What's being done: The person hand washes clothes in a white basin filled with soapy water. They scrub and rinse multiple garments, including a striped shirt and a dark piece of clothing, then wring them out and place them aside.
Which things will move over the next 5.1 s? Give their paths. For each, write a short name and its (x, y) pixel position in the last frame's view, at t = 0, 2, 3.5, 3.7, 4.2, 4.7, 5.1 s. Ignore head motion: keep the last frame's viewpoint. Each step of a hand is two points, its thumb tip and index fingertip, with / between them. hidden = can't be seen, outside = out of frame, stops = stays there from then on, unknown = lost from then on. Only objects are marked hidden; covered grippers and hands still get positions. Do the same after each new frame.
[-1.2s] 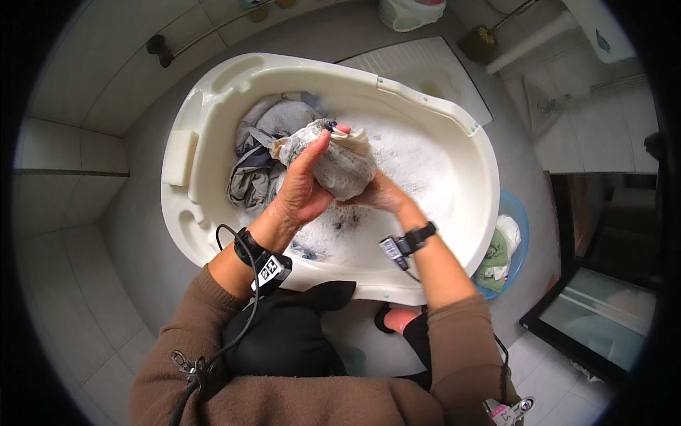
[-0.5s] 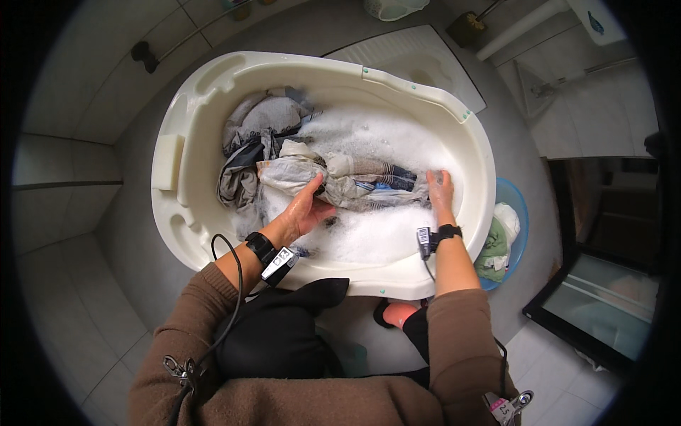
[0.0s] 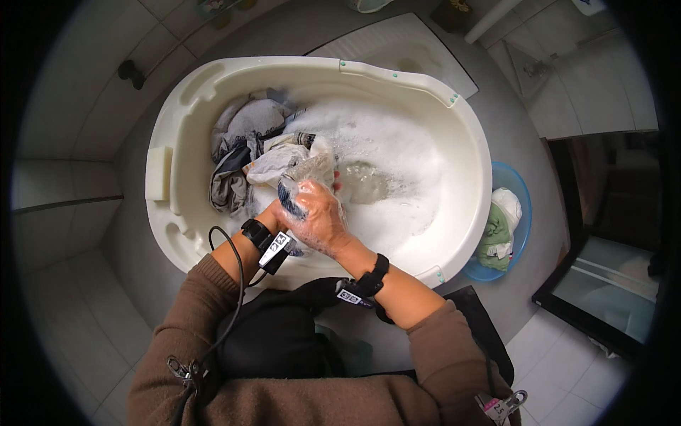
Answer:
grey garment with navy and yellow stripes: (298, 170) (312, 176) (297, 174) (301, 174) (308, 166) (302, 172) (311, 174)
left hand: (303, 173)/(318, 183) (325, 180)/(336, 184) (295, 163)/(319, 177) (308, 183)/(319, 186) (300, 167)/(320, 180) (319, 180)/(326, 184) (293, 167)/(321, 173)
right hand: (281, 208)/(291, 201) (342, 156)/(357, 166) (278, 218)/(288, 201) (302, 156)/(316, 167) (345, 184)/(364, 176) (324, 160)/(336, 174) (353, 178)/(378, 171)

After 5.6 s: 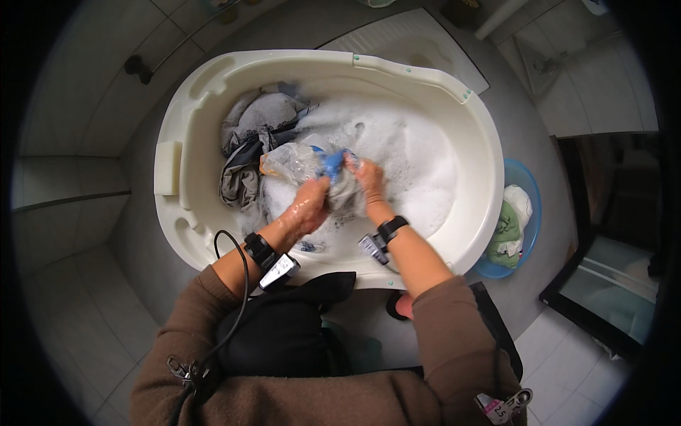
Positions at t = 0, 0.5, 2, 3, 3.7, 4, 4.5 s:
grey garment with navy and yellow stripes: (314, 170) (312, 164) (348, 173) (334, 132) (336, 169) (316, 162) (319, 157)
left hand: (332, 179)/(344, 177) (310, 164)/(329, 173) (345, 179)/(340, 194) (325, 157)/(331, 138) (329, 185)/(335, 194) (329, 154)/(353, 173) (346, 174)/(358, 178)
right hand: (342, 157)/(353, 166) (333, 184)/(345, 185) (405, 158)/(431, 154) (409, 124)/(409, 117) (433, 148)/(442, 156) (340, 181)/(352, 175) (367, 155)/(381, 154)

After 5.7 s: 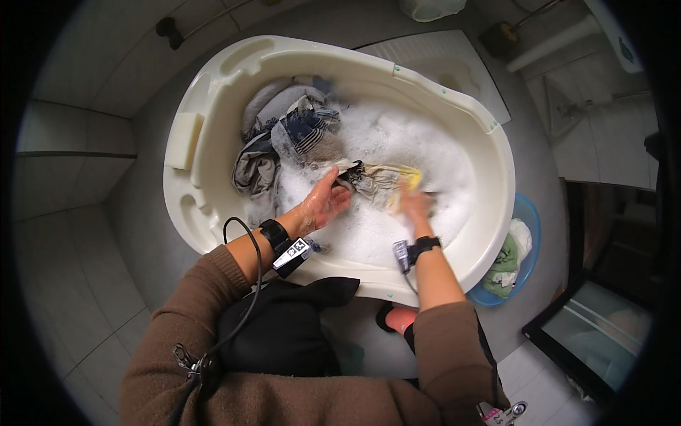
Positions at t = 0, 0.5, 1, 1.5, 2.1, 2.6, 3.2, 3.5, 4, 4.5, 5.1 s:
grey garment with navy and yellow stripes: (343, 168) (339, 162) (341, 166) (346, 168) (327, 164) (341, 171) (343, 164) (352, 172) (333, 163) (346, 171) (352, 170)
left hand: (334, 166)/(347, 179) (358, 184)/(368, 188) (341, 166)/(356, 179) (353, 179)/(361, 183) (338, 168)/(357, 186) (336, 168)/(346, 171) (351, 183)/(360, 188) (341, 171)/(345, 187) (350, 172)/(362, 180) (342, 170)/(358, 189) (358, 174)/(367, 177)
right hand: (400, 180)/(411, 189) (369, 157)/(381, 166) (366, 189)/(370, 184) (383, 160)/(393, 172) (313, 204)/(323, 194) (428, 179)/(432, 191) (359, 158)/(370, 165) (412, 180)/(429, 185) (337, 176)/(349, 173) (371, 188)/(385, 187) (402, 160)/(410, 175)

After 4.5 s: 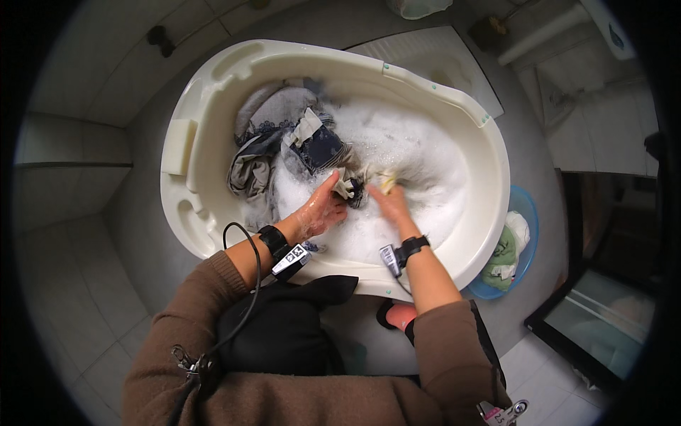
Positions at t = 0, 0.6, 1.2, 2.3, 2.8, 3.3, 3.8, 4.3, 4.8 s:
grey garment with navy and yellow stripes: (340, 170) (345, 168) (320, 165) (390, 176) (345, 189) (342, 159) (332, 160) (327, 169) (322, 162)
left hand: (335, 169)/(353, 188) (351, 173)/(361, 175) (317, 164)/(338, 175) (309, 187)/(325, 171) (276, 211)/(280, 213) (314, 174)/(334, 160) (353, 161)/(354, 185) (356, 172)/(367, 175) (329, 152)/(346, 175)
right hand: (366, 186)/(380, 185) (396, 157)/(404, 171) (303, 200)/(311, 187) (442, 208)/(440, 195) (371, 197)/(356, 170) (414, 211)/(419, 184) (391, 198)/(397, 190) (352, 156)/(366, 167) (354, 179)/(367, 164)

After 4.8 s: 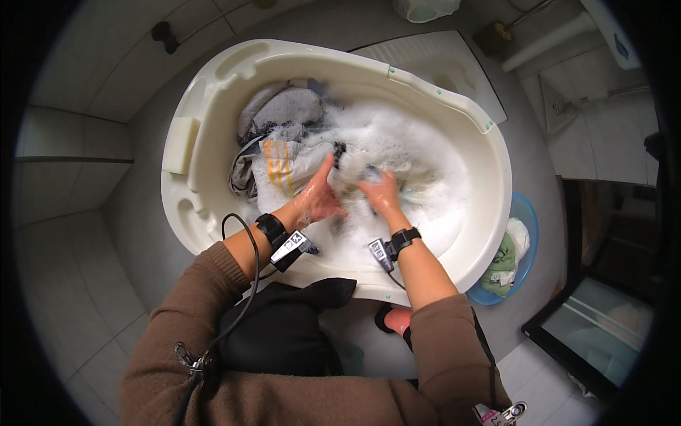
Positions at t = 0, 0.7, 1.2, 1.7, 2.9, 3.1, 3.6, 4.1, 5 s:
grey garment with navy and yellow stripes: (325, 165) (341, 177) (321, 175) (344, 177) (334, 178) (326, 186) (349, 176) (335, 174) (335, 177)
left hand: (332, 155)/(348, 179) (341, 179)/(344, 181) (331, 158)/(350, 174) (330, 168)/(329, 169) (334, 163)/(357, 179) (339, 171)/(352, 179) (341, 174)/(342, 177) (336, 167)/(353, 170) (336, 174)/(353, 185)
right hand: (356, 182)/(369, 168) (414, 172)/(434, 173) (312, 194)/(324, 187) (419, 174)/(426, 184) (338, 210)/(343, 192) (325, 192)/(337, 180) (382, 188)/(408, 190) (339, 157)/(355, 156) (331, 167)/(349, 164)

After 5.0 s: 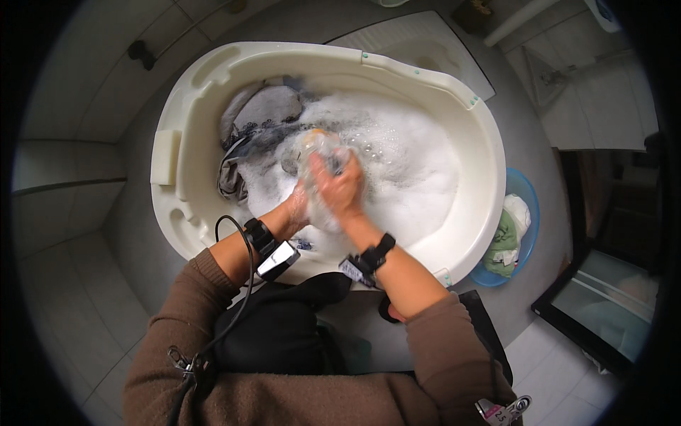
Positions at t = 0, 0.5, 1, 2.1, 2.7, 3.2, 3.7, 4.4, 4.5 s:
grey garment with navy and yellow stripes: (319, 170) (334, 165) (336, 171) (340, 173) (305, 174) (330, 163) (316, 167) (387, 189) (394, 187)
left hand: (321, 167)/(339, 176) (315, 159)/(331, 170) (332, 169)/(342, 170) (328, 165)/(335, 166) (311, 155)/(328, 169) (305, 157)/(318, 161) (325, 164)/(334, 168) (365, 239)/(371, 219) (372, 234)/(371, 212)
right hand: (312, 160)/(331, 155) (356, 182)/(382, 179) (339, 152)/(353, 151) (370, 159)/(387, 169) (290, 188)/(305, 165) (375, 167)/(398, 171) (315, 171)/(333, 158) (391, 167)/(392, 155) (402, 176)/(404, 152)

